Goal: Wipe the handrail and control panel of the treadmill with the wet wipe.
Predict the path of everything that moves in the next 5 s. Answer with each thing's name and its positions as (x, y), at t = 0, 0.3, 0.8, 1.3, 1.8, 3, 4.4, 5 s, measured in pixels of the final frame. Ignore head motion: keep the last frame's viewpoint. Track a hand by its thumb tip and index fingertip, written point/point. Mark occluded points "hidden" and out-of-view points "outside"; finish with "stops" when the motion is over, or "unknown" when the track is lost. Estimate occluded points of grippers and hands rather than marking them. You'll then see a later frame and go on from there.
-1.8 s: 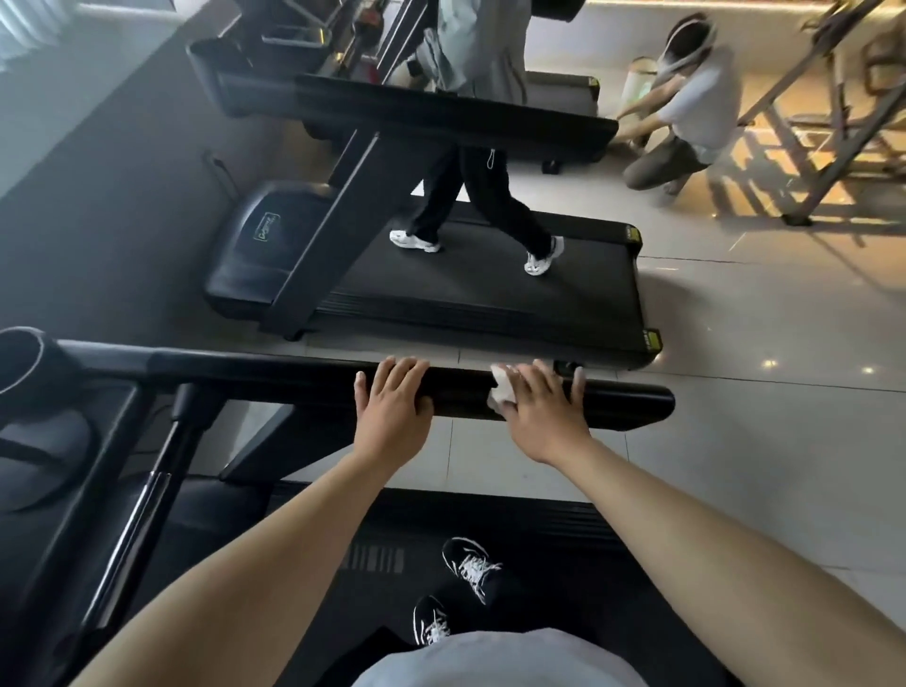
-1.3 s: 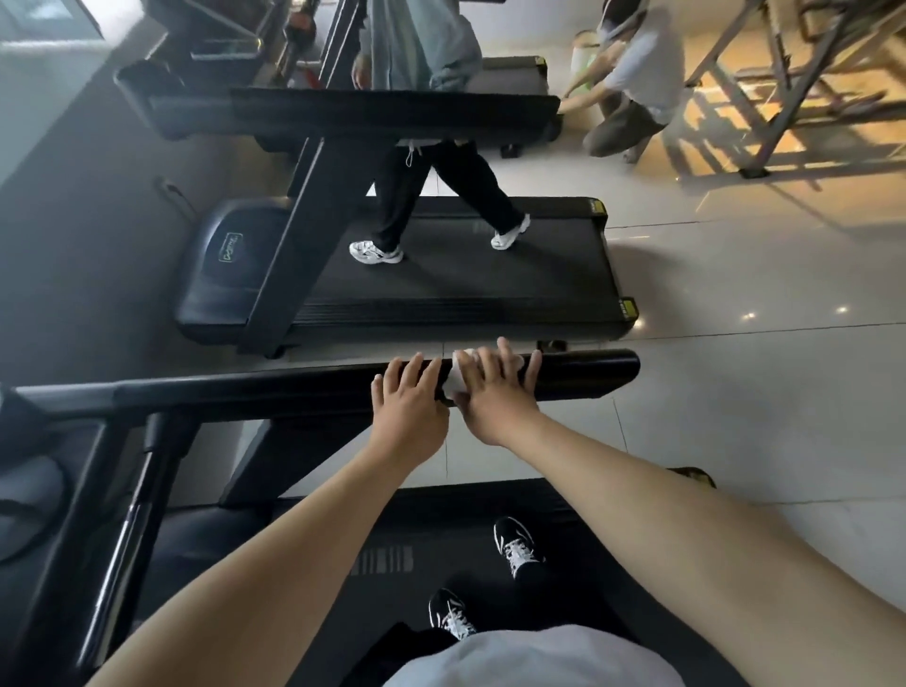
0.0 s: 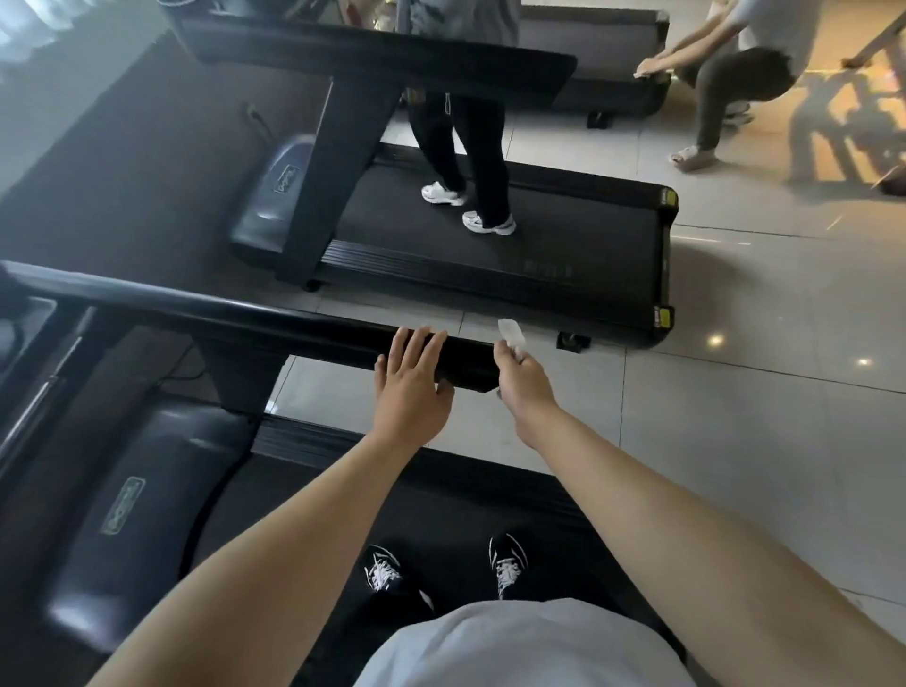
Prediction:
white wet wipe: (512, 340) (484, 393) (435, 327) (142, 392) outside outside outside outside
left hand: (443, 377)/(438, 328) (445, 382)/(437, 328) (431, 353)/(442, 336) (137, 389)/(157, 392) outside outside outside outside
right hand: (501, 338)/(493, 355) (498, 339)/(479, 373) (450, 326)/(443, 314) (166, 410)/(144, 365) outside outside outside outside

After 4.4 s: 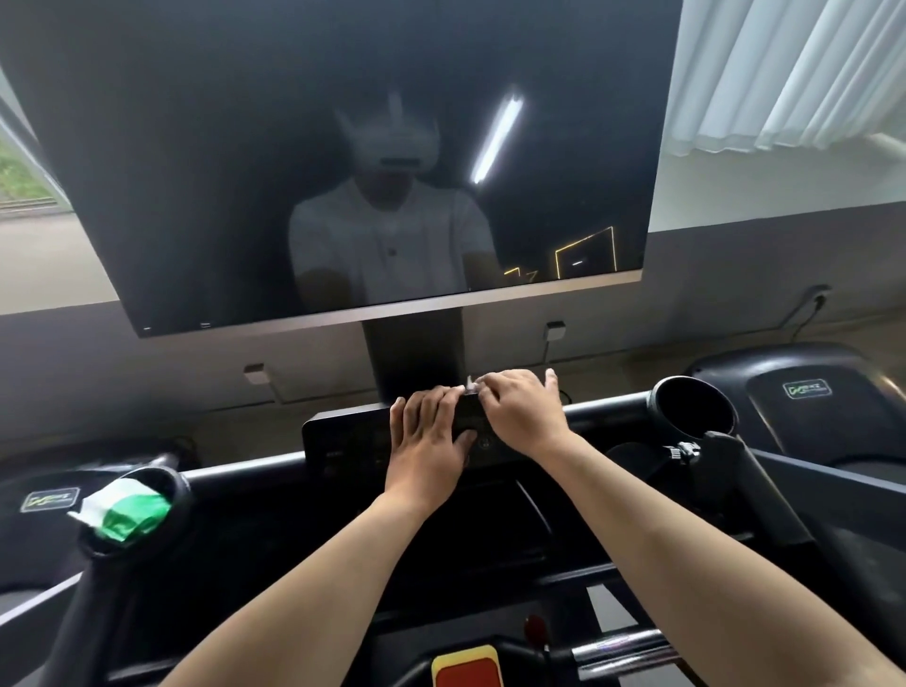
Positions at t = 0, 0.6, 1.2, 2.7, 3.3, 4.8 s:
white wet wipe: (474, 385) (551, 412) (519, 377) (504, 384) (481, 383) (325, 406)
left hand: (471, 425)/(456, 382) (472, 427)/(456, 382) (471, 425)/(455, 380) (472, 427)/(455, 382) (387, 435)/(374, 402) (335, 471)/(306, 417)
right hand: (484, 383)/(479, 387) (542, 425)/(538, 421) (516, 394)/(505, 382) (515, 381)/(505, 386) (499, 384)/(492, 391) (337, 402)/(341, 412)

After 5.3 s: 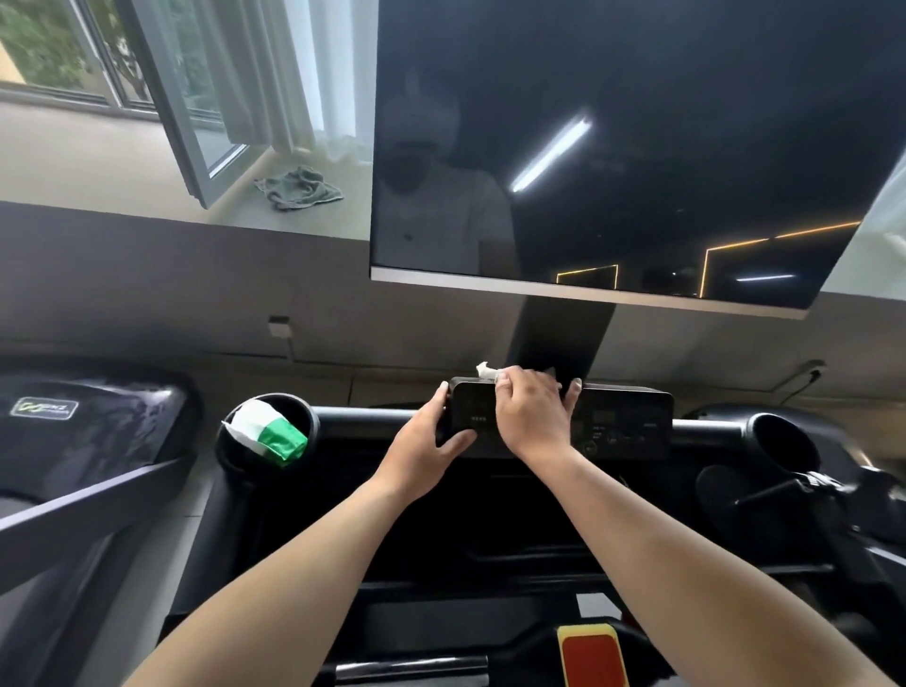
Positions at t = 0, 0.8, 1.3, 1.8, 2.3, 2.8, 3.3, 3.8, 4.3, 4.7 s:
white wet wipe: (490, 373) (483, 372) (457, 397) (487, 379) (465, 432) (470, 449) (452, 408) (468, 388) (479, 382) (479, 438)
left hand: (472, 434)/(442, 383) (459, 392)/(461, 354) (458, 427)/(448, 393) (459, 407)/(473, 363) (472, 453)/(449, 420) (488, 452)/(436, 443) (483, 438)/(458, 394) (496, 420)/(484, 373) (513, 411)/(498, 363) (530, 468)/(503, 418)
right hand: (510, 376)/(499, 386) (470, 410)/(451, 369) (508, 407)/(498, 370) (512, 409)/(502, 371) (516, 421)/(502, 367) (525, 426)/(503, 368) (531, 421)/(506, 367) (534, 408)/(511, 368) (544, 414)/(524, 370) (549, 417)/(527, 368)

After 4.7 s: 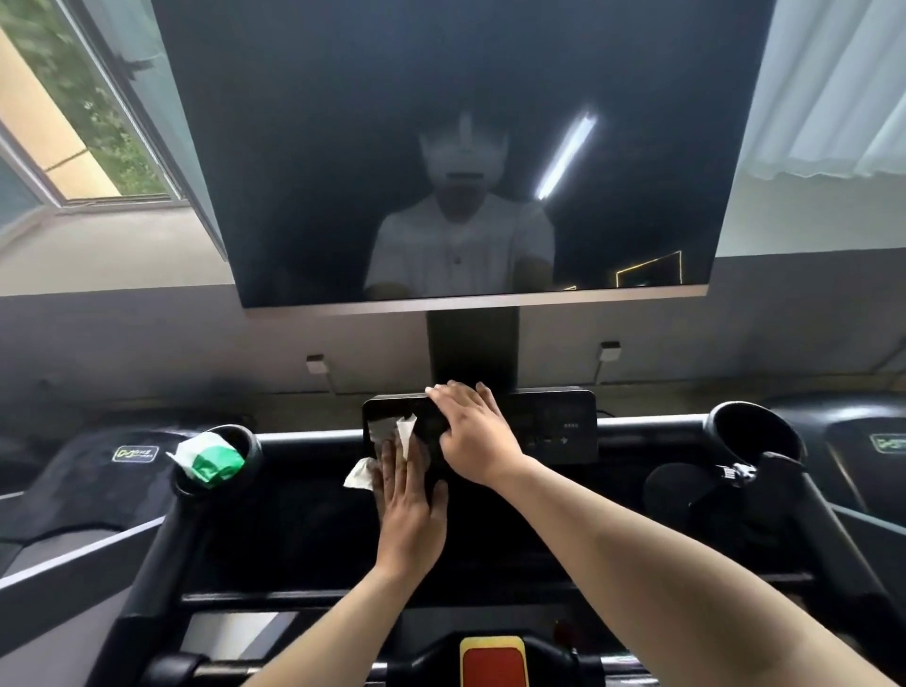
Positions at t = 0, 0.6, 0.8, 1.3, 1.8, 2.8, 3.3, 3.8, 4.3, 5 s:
white wet wipe: (382, 452) (359, 448) (400, 470) (410, 471) (397, 472) (385, 423) (426, 447) (406, 467) (376, 398) (376, 408)
left hand: (439, 478)/(406, 431) (389, 470)/(354, 437) (416, 479)/(366, 463) (407, 467)/(417, 461) (391, 459)/(398, 458) (419, 443)/(400, 397) (448, 485)/(450, 436) (435, 504)/(430, 457) (428, 391)/(427, 387) (414, 412)/(419, 387)
right hand: (453, 426)/(431, 380) (451, 431)/(431, 382) (451, 431)/(431, 382) (452, 431)/(430, 382) (458, 433)/(430, 384) (498, 425)/(474, 383) (497, 431)/(475, 388) (495, 433)/(474, 388) stops

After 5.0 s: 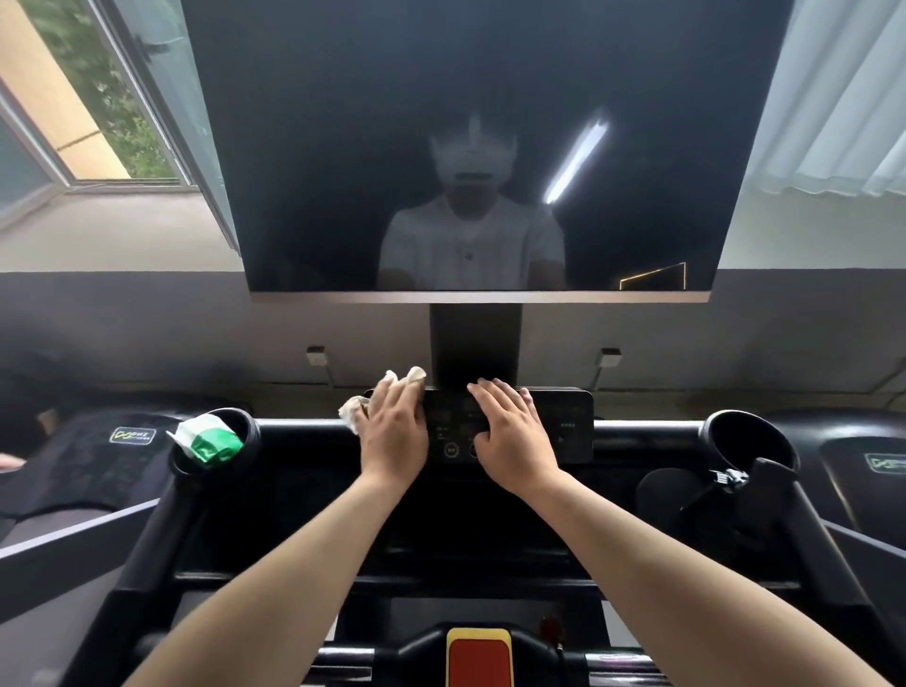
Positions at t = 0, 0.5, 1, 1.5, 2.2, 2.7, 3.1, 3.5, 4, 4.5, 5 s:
white wet wipe: (377, 398) (459, 415) (442, 464) (429, 469) (440, 453) (418, 410) (441, 395) (487, 395) (450, 425) (408, 441) (410, 427)
left hand: (414, 404)/(419, 379) (456, 415)/(454, 374) (416, 441)/(425, 433) (402, 450)/(428, 446) (427, 441)/(438, 431) (423, 442)/(414, 380) (420, 458)/(413, 380) (414, 466)/(411, 379) (407, 460)/(410, 380) (388, 431)/(413, 384) (399, 429)/(415, 385)
right hand: (486, 429)/(475, 377) (466, 413)/(457, 391) (466, 435)/(459, 425) (451, 466)/(431, 475) (444, 439)/(429, 430) (419, 409)/(418, 383) (450, 412)/(459, 383) (489, 429)/(509, 388) (463, 459)/(471, 412) (408, 467)/(425, 422) (388, 451)/(416, 412)

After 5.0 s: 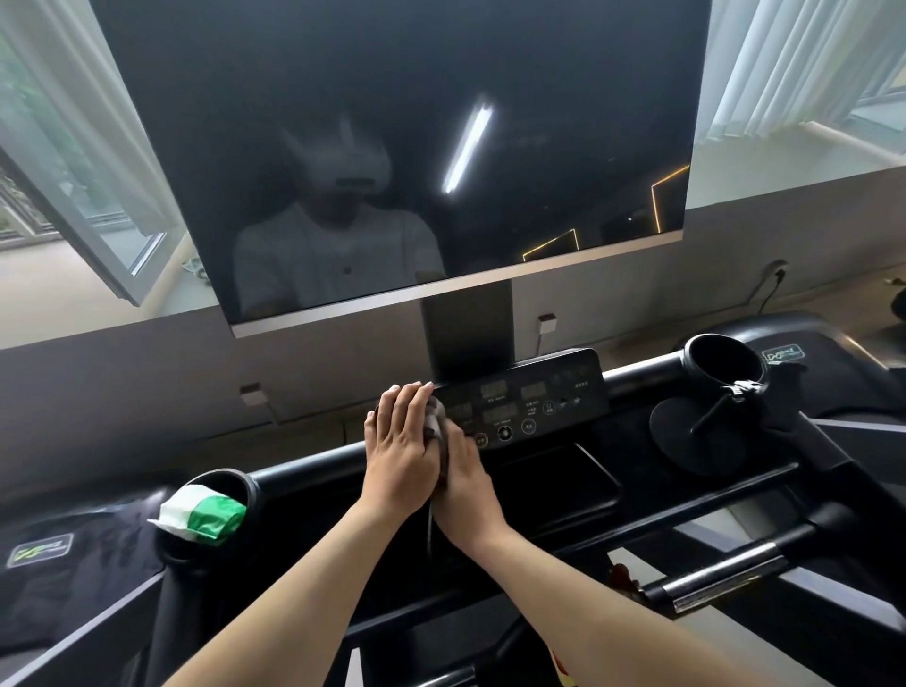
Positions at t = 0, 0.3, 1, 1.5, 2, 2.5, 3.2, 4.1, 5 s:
white wet wipe: (436, 429) (501, 408) (518, 395) (525, 395) (515, 395) (495, 405) (560, 361) (587, 375) (588, 371)
left hand: (429, 434)/(427, 385) (443, 441)/(428, 385) (474, 428)/(446, 375) (478, 427)/(445, 375) (482, 431)/(445, 373) (491, 420)/(474, 368) (551, 414)/(522, 356) (551, 432)/(525, 360) (547, 434)/(524, 362)
right hand: (422, 460)/(437, 412) (506, 435)/(520, 385) (517, 427)/(536, 373) (534, 424)/(538, 365) (530, 433)/(527, 372) (516, 447)/(502, 388) (581, 393)/(579, 341) (593, 377)/(592, 379) (598, 381)/(597, 361)

